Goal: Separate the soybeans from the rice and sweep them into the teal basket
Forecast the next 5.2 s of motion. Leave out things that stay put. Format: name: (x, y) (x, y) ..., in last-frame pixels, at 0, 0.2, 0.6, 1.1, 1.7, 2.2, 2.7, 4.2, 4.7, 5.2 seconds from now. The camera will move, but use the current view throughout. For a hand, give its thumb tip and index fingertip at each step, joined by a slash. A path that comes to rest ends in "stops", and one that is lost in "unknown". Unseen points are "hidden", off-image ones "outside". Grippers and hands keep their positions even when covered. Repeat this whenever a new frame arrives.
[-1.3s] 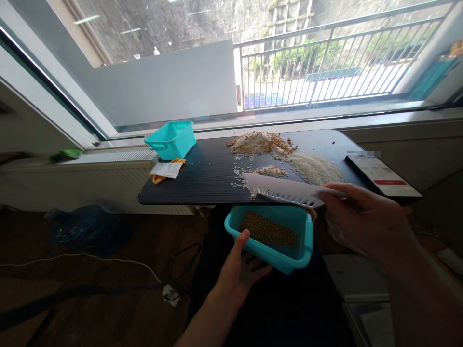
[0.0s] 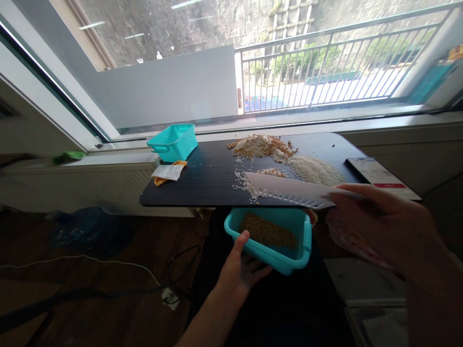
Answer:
white slotted plastic scraper: (291, 190) (282, 197) (309, 183) (315, 187) (294, 187) (261, 181) (300, 183) (321, 184) stops
teal basket with soybeans: (268, 239) (269, 240) (270, 240) (274, 242) stops
small pile of mixed rice and soybeans: (259, 177) (260, 179) (259, 186) (261, 185) (259, 187) (260, 186) stops
left hand: (245, 229)/(253, 234) (245, 230)/(254, 234) (246, 231)/(255, 236) (249, 233)/(258, 237) stops
right hand: (329, 197)/(325, 192) (321, 200)/(318, 196) (345, 187)/(345, 183) (358, 194)/(359, 189) (328, 186)/(325, 182) (292, 181)/(289, 177) (333, 186)/(331, 181) (356, 186)/(357, 180) (357, 186)/(359, 181) unknown

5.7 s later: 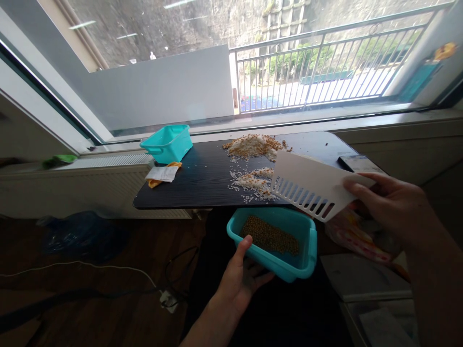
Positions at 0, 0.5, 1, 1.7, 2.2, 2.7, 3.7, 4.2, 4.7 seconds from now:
white slotted plastic scraper: (313, 184) (310, 182) (300, 181) (305, 190) (303, 185) (302, 190) (295, 187) (296, 190) (283, 197)
right hand: (343, 183)/(343, 180) (339, 180)/(339, 176) (326, 178)/(327, 175) (336, 186)/(335, 183) (335, 182)/(335, 177) (339, 188)/(339, 181) (330, 186)/(327, 180) (333, 190)/(330, 185) (325, 196)/(319, 191)

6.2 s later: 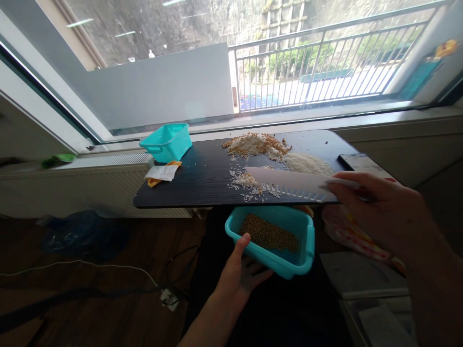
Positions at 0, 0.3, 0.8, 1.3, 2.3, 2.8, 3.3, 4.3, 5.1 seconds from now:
white slotted plastic scraper: (291, 184) (284, 186) (289, 191) (282, 180) (279, 185) (272, 191) (283, 166) (275, 185) (319, 171)
small pile of mixed rice and soybeans: (247, 181) (247, 182) (253, 177) (247, 183) (242, 183) (256, 173) (256, 183) (241, 178) (256, 179)
right hand: (332, 184)/(328, 179) (320, 182)/(316, 177) (327, 188)/(321, 183) (318, 178)/(314, 174) (315, 183)/(312, 177) (304, 187)/(301, 182) (313, 161)/(312, 157) (302, 180)/(297, 176) (355, 170)/(352, 164)

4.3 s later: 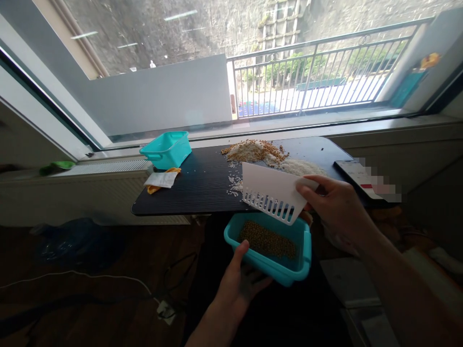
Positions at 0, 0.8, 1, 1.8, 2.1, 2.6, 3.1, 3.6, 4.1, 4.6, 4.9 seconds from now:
white slotted plastic scraper: (272, 192) (314, 177) (290, 195) (274, 193) (312, 176) (257, 178) (260, 191) (262, 188) (276, 190) (272, 192) (270, 193)
small pile of mixed rice and soybeans: (239, 185) (254, 186) (247, 186) (239, 184) (254, 185) (249, 187) (253, 191) (253, 195) (253, 198) stops
right hand: (298, 187)/(293, 183) (347, 177)/(345, 172) (319, 191)/(316, 189) (301, 191)/(297, 188) (340, 175)/(339, 171) (285, 178)/(281, 176) (291, 191)/(286, 189) (302, 194)/(297, 190) (315, 203)/(315, 198) unknown

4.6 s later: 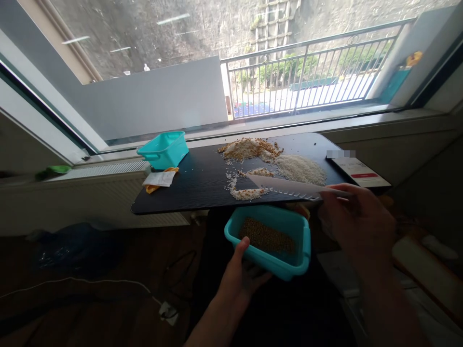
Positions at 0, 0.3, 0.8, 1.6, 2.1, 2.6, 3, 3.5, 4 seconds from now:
white slotted plastic scraper: (267, 184) (265, 185) (286, 186) (295, 176) (289, 177) (285, 179) (288, 182) (289, 183) (285, 187)

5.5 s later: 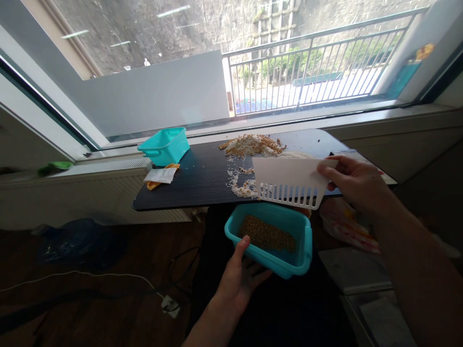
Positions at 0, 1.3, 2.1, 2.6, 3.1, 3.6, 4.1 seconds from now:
white slotted plastic scraper: (289, 181) (290, 177) (283, 170) (283, 176) (286, 172) (285, 178) (275, 183)
right hand: (317, 167)/(319, 164) (316, 165)/(318, 164) (310, 159)/(312, 155) (312, 163)/(313, 159) (313, 162)/(315, 157) (313, 165)/(314, 161) (301, 169)/(304, 167)

